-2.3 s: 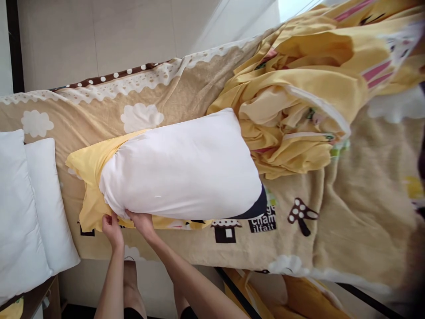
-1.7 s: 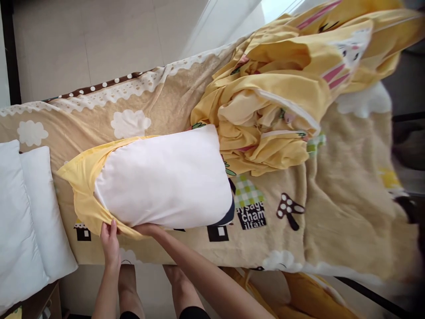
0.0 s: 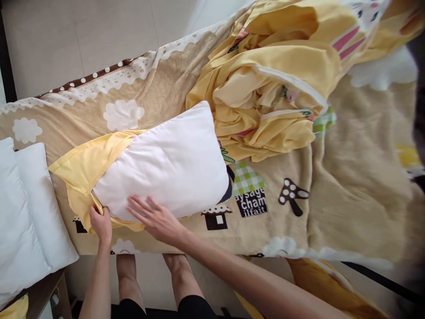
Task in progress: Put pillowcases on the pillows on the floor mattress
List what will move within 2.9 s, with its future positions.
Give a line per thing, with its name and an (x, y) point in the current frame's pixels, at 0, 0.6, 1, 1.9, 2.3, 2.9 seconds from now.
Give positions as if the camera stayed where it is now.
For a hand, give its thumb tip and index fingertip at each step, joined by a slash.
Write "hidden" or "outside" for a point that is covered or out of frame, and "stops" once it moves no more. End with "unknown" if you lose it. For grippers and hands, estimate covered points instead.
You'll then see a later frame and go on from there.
white pillow with navy patch: (165, 167) (170, 179) (173, 181) (170, 189) (166, 192) (175, 208)
yellow pillowcase: (83, 175) (86, 188) (87, 197) (88, 211) (89, 219) (92, 217)
right hand: (145, 212)/(132, 198) (127, 212)/(121, 215) (115, 221)/(118, 223) (127, 173)/(134, 174) (118, 169)/(121, 173) (128, 201)/(138, 192)

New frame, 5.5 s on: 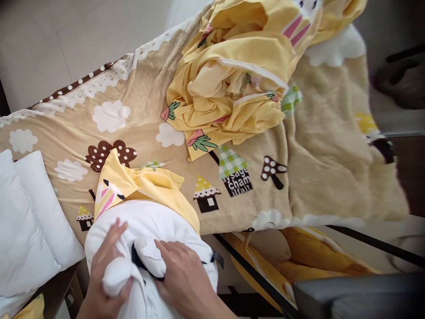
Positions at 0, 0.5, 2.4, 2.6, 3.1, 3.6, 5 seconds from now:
white pillow with navy patch: (149, 244) (154, 249) hidden (152, 252) (141, 257) (151, 267) hidden
yellow pillowcase: (143, 186) (143, 185) (137, 194) (134, 192) (142, 194) (140, 195) (156, 191)
left hand: (130, 268)/(128, 257) (137, 252)/(133, 246) (108, 230)/(106, 229) (96, 248)/(96, 248) (91, 223)/(93, 231) (111, 212)/(108, 215) (111, 181)/(116, 185)
right hand: (158, 263)/(153, 257) (138, 299)/(145, 248) unknown

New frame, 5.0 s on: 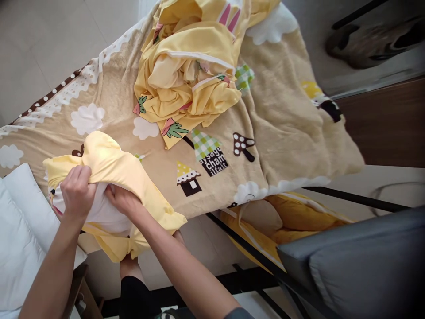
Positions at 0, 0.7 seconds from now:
yellow pillowcase: (123, 182) (127, 204)
left hand: (82, 180)/(86, 182) (82, 181)/(75, 180)

